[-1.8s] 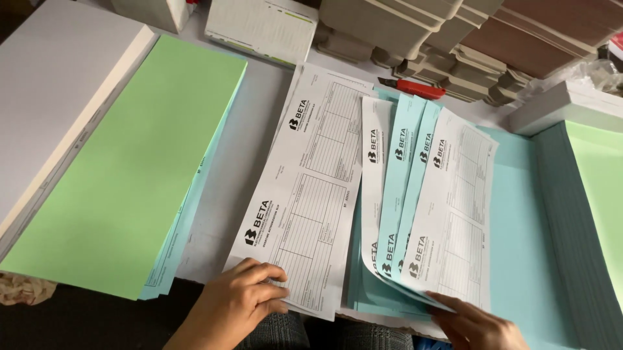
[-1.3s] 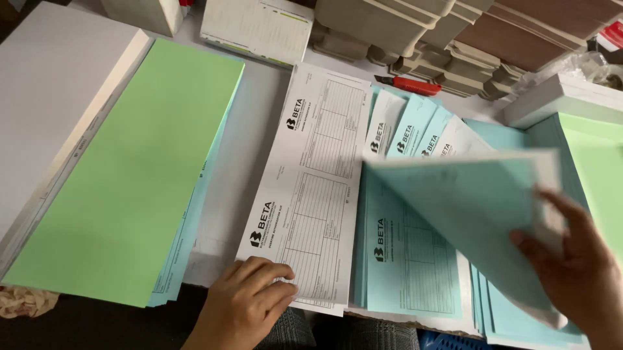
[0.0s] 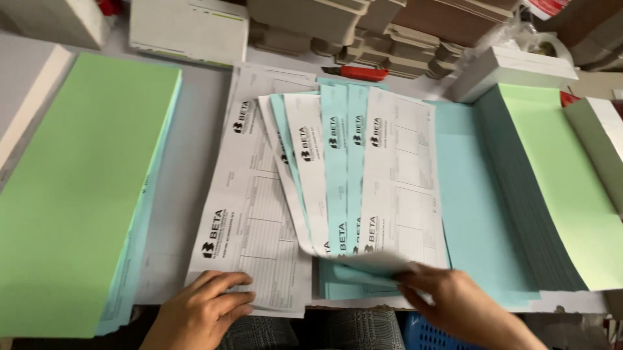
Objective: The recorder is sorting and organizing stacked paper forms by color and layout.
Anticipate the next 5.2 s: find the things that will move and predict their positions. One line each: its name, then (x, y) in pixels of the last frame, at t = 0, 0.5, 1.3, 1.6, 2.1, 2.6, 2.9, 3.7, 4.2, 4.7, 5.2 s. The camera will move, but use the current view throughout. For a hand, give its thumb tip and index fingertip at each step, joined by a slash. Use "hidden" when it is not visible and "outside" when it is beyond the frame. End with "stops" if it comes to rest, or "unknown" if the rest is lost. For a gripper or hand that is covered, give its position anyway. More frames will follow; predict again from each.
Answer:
fanned bunch of white and blue forms: (360, 180) (339, 134) (333, 187) (348, 183) (420, 155) (314, 168) (338, 203) (370, 175) (342, 160) (287, 191) (317, 206)
left hand: (249, 313)/(250, 298) (259, 313)/(247, 302) (251, 302)/(252, 289) (258, 309)/(252, 297) (256, 304)/(252, 297) (274, 312)/(281, 280) (269, 333)/(270, 289) (251, 310)/(248, 302) (262, 309)/(261, 299) (276, 308)/(284, 287) (277, 303)/(257, 262)
right hand: (408, 296)/(400, 287) (365, 237)/(355, 195) (390, 300)/(384, 280) (399, 290)/(388, 275) (459, 206)/(465, 153) (336, 274)/(333, 266) (386, 311)/(377, 290) (421, 278)/(412, 267) (385, 255)/(383, 234) (323, 305)/(326, 299) (383, 317)/(378, 301)

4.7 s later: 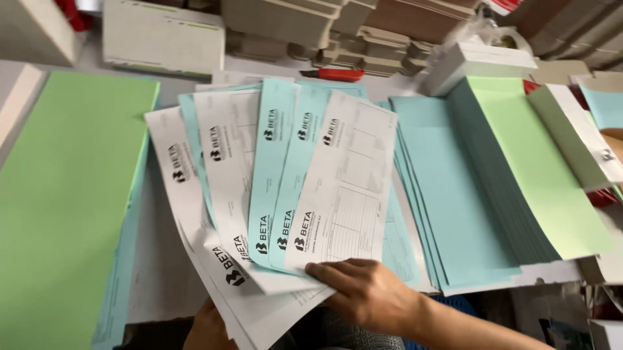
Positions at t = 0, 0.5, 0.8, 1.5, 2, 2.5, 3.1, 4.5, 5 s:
fanned bunch of white and blue forms: (277, 194) (308, 208) (325, 200) (346, 202) (349, 156) (318, 121) (344, 201) (330, 210) (346, 214)
left hand: (277, 311)/(284, 289) (277, 305)/(254, 265) (263, 307)/(223, 264) (256, 317)/(234, 276) (272, 304)/(253, 260) (178, 195)/(118, 149) (215, 280)/(122, 220) (183, 254)/(130, 205) (189, 259)/(172, 242)
right hand: (322, 301)/(325, 295) (382, 307)/(376, 293) (395, 302)/(386, 296) (399, 309)/(403, 302) (418, 181)/(376, 155) (461, 133)/(498, 37) (461, 250)/(485, 233) (471, 258)/(513, 235) (440, 256)/(454, 249)

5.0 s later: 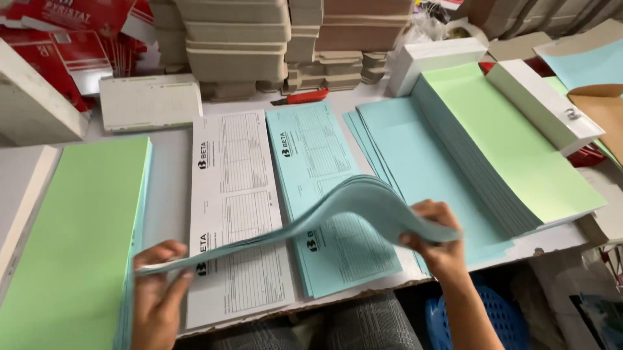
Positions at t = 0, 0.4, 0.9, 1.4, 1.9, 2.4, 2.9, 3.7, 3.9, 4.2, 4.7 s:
fanned bunch of white and blue forms: (321, 212) (346, 198) (441, 184) (421, 177) hidden hidden hidden hidden hidden hidden hidden
small set of white and blue forms: hidden hidden hidden hidden (233, 219) (284, 216) (362, 214) (249, 213) (250, 215) (268, 180) (351, 194)
left hand: (188, 273)/(172, 260) (228, 188)/(206, 168) (267, 214)/(252, 228) (187, 293)/(166, 320) (165, 332)/(141, 343) (208, 320)/(197, 303) (219, 324)/(209, 301) (178, 330)/(170, 310) (175, 326)/(169, 309) (205, 329)/(203, 310) (226, 326)/(221, 303)
right hand: (404, 231)/(417, 222) (451, 229)/(449, 229) (489, 252)/(497, 241) (457, 236)/(501, 216) (247, 307)/(242, 291) (333, 300)/(315, 298) (377, 291)/(370, 279) (250, 323)/(247, 309) (243, 319)/(248, 314) (318, 228)/(310, 203) (385, 295)/(371, 284)

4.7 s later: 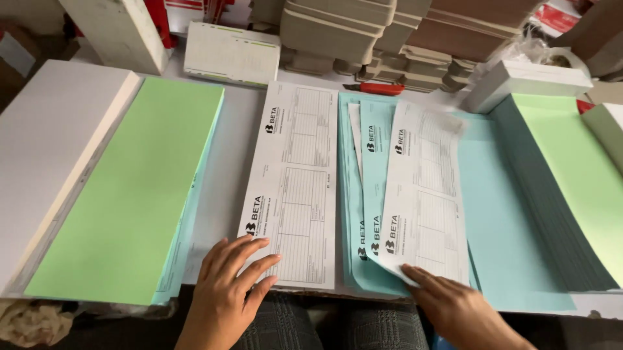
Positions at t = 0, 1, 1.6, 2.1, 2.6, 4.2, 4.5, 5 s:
small set of white and blue forms: (414, 194) hidden (521, 282) (414, 214) (453, 186) hidden hidden hidden
thick stack of collated blue and white forms: (501, 209) (501, 209) (501, 209) (501, 209) (501, 209) (621, 199) (444, 199) (281, 260)
left hand: (275, 281)/(275, 259) (349, 205)/(318, 140) (395, 219)/(403, 194) (302, 214)/(230, 129) (401, 112)/(403, 73) (450, 141)/(444, 129) (319, 132)/(306, 88) (249, 223)/(220, 196)

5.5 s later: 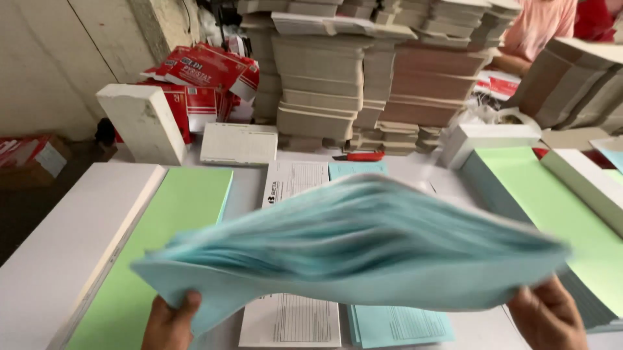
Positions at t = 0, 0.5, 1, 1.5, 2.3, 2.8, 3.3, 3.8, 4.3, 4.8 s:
thick stack of collated blue and white forms: (350, 248) (349, 270) (348, 274) (356, 272) (353, 265) (346, 270) (353, 266) (362, 267) (353, 264) (371, 271)
left hand: (201, 285)/(201, 254) (248, 304)/(192, 242) (259, 290)/(225, 244) (255, 301)/(210, 250) (259, 315)/(247, 272) (276, 272)/(262, 255) (222, 288)/(223, 262) (264, 296)/(243, 256) (253, 289)/(241, 270) (302, 251)/(292, 228)
right hand: (517, 284)/(505, 254) (474, 301)/(503, 248) (468, 306)/(478, 261) (465, 304)/(473, 254) (457, 296)/(466, 280) (412, 276)/(426, 251) (496, 286)/(484, 271) (468, 293)/(473, 276) (459, 289)/(462, 278) (431, 292)/(455, 274)

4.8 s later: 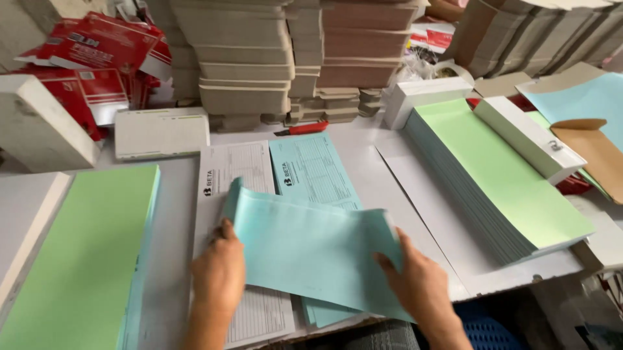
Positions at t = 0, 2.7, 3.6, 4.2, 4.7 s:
thick stack of collated blue and white forms: (311, 248) (318, 233) (314, 244) (320, 209) (330, 214)
left hand: (239, 241)/(222, 219) (183, 298)/(175, 261) (242, 179)/(262, 169) (280, 164)/(258, 153) (284, 174)/(269, 157)
right hand: (374, 254)/(396, 229) (423, 214)/(422, 197) (337, 209)/(354, 154) (320, 157)/(335, 143) (329, 168)/(334, 152)

